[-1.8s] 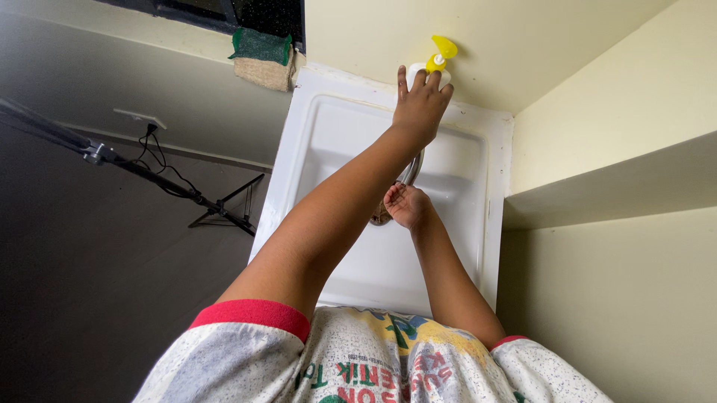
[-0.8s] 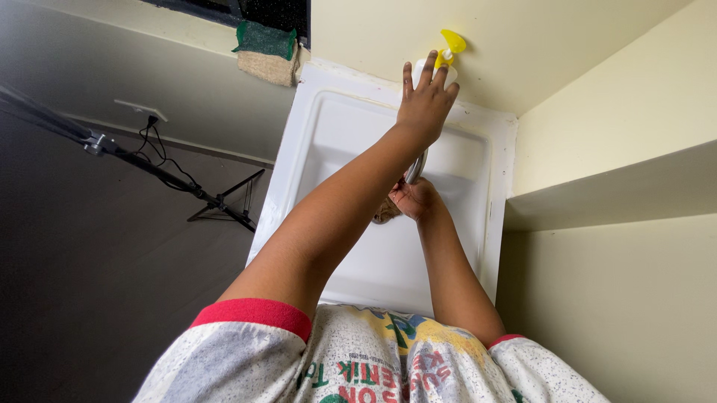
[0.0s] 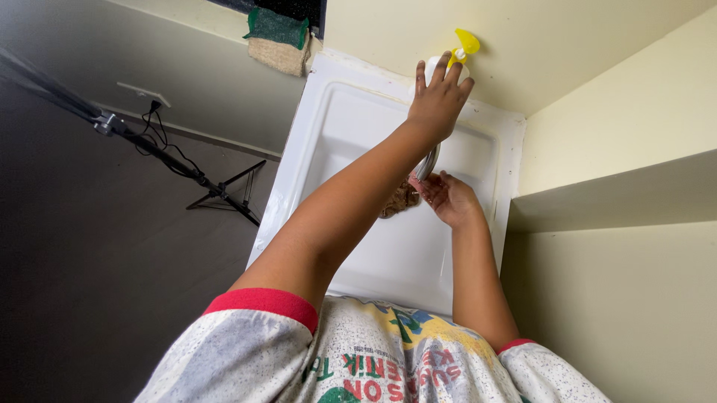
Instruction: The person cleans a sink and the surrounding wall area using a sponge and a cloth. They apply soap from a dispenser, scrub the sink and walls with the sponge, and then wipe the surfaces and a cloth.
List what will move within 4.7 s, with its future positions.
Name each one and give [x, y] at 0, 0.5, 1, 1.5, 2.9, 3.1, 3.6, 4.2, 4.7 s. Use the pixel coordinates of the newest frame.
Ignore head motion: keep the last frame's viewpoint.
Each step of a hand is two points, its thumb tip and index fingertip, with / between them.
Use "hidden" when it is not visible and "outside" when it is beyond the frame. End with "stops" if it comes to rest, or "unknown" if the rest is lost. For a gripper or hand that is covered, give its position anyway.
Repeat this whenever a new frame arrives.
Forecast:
brown cloth: [400, 200] [400, 200] [398, 197] [397, 245] [359, 207] [343, 200] [379, 217] [377, 208] [392, 203]
left hand: [442, 109]/[466, 82] [389, 194]/[360, 160] [383, 221]/[367, 190] [391, 219]/[390, 193] [364, 198]/[361, 214] [347, 189]/[366, 215] [357, 186]/[360, 196] [360, 177]/[359, 178] [358, 182]/[367, 166]
right hand: [444, 172]/[426, 176] [430, 193]/[425, 191] [409, 201]/[414, 198] [403, 190]/[400, 190] [376, 204]/[378, 198] [346, 220]/[342, 213] [385, 182]/[381, 184] [369, 192]/[347, 186] [384, 198]/[373, 196]

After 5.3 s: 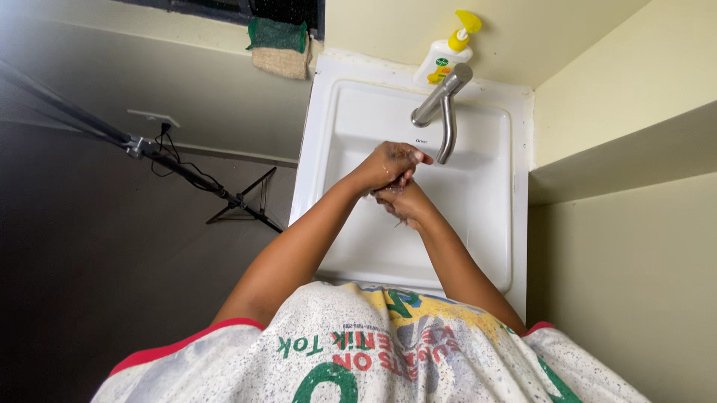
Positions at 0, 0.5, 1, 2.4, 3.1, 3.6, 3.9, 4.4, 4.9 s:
brown cloth: [394, 185] [384, 177] [401, 178] [379, 166] [390, 151] [393, 160] [387, 168] [374, 96] [384, 90]
left hand: [424, 163]/[431, 159] [388, 140]/[398, 138] [369, 122]/[431, 137] [369, 145]/[366, 149] [388, 167]/[380, 137] [366, 131]/[348, 141] [385, 139]/[387, 121] [341, 148]/[307, 118] [336, 143]/[301, 112]
right hand: [373, 192]/[381, 190] [374, 185]/[387, 191] [417, 177]/[401, 195] [374, 179]/[385, 153] [408, 138]/[399, 130] [433, 115]/[428, 109] [404, 135]/[395, 129] [371, 104]/[389, 85] [358, 110]/[370, 83]

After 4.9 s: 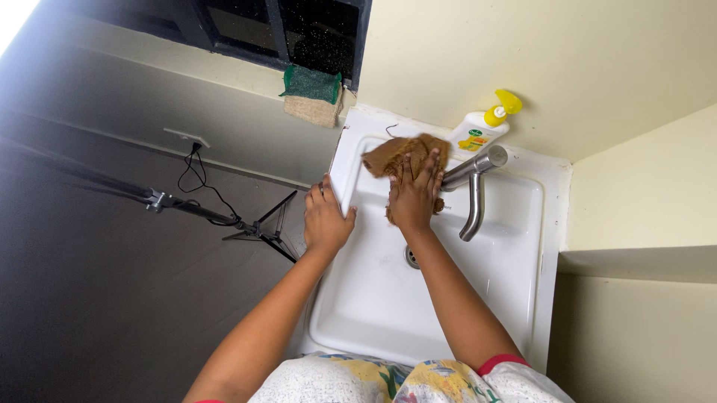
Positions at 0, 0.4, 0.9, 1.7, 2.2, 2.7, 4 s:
brown cloth: [410, 162] [381, 149] [391, 143] [363, 137] [386, 144] [353, 162] [334, 206]
left hand: [354, 210]/[323, 176] [352, 208]/[322, 173] [352, 205]/[322, 171] [353, 205]/[324, 171] [353, 207]/[324, 172] [353, 208]/[325, 175] [283, 246]/[277, 232]
right hand: [381, 178]/[397, 153] [363, 140]/[372, 123] [375, 146]/[385, 125] [359, 143]/[366, 125] [378, 163]/[388, 143] [343, 178]/[339, 159] [295, 240]/[322, 205]

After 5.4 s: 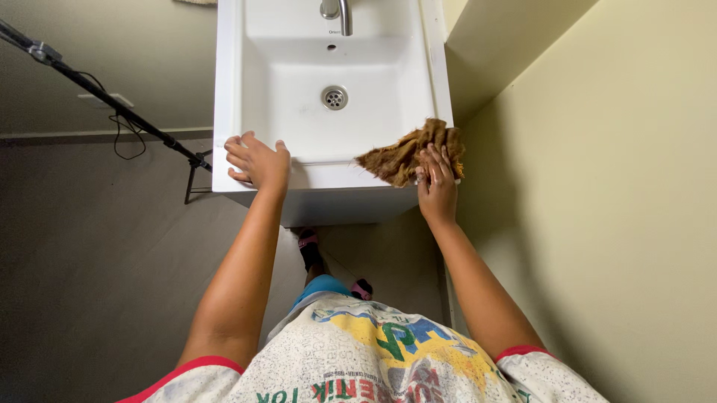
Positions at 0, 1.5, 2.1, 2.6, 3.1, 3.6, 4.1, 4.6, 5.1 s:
brown cloth: [412, 156] [430, 28] [394, 22] [322, 9] outside outside [417, 29] outside outside
left hand: [281, 145]/[252, 136] [273, 59]/[242, 33] [275, 54]/[245, 34] [272, 54]/[245, 35] [270, 50]/[244, 32] [272, 52]/[250, 32] [277, 51]/[250, 31] stops
right hand: [418, 169]/[420, 151] [399, 41]/[415, 7] [364, 50]/[388, 21] [294, 53]/[307, 5] [293, 26]/outside [282, 11]/outside [421, 43]/[427, 17] [420, 1]/outside outside

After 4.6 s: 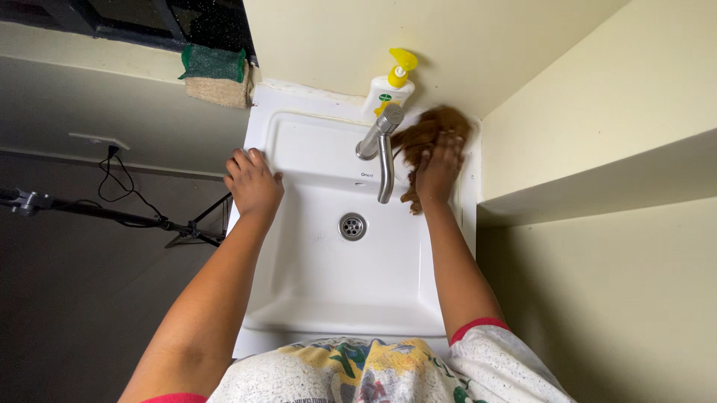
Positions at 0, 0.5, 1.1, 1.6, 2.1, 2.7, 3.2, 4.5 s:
brown cloth: [432, 141] [452, 143] [452, 142] [403, 179] [440, 153] [401, 166] [404, 173] [386, 190]
right hand: [420, 151]/[436, 134] [440, 141]/[459, 135] [421, 152]/[457, 140] [413, 185]/[411, 166] [403, 151]/[441, 136] [378, 182]/[389, 158] [382, 193]/[401, 172] [375, 189]/[403, 179]

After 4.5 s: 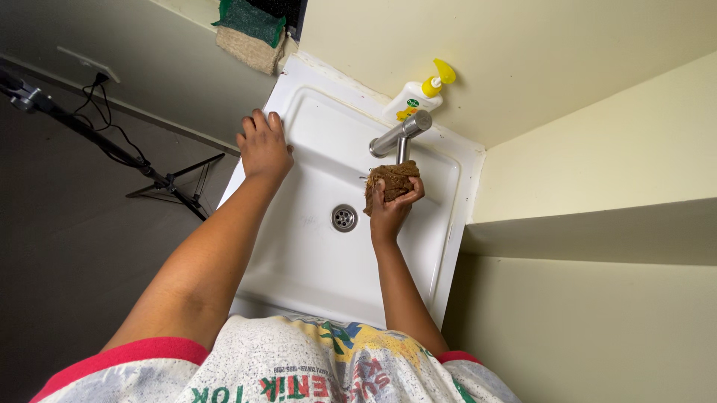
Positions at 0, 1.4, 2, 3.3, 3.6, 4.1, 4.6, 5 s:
brown cloth: [392, 185] [409, 113] [399, 180] [432, 191] [360, 177] [327, 122] [347, 207] [364, 226]
right hand: [381, 181]/[412, 178] [418, 86]/[415, 85] [415, 170]/[414, 160] [418, 195]/[442, 178] [338, 187]/[359, 164] [314, 143]/[313, 115] [353, 218]/[355, 204] [395, 202]/[390, 200]

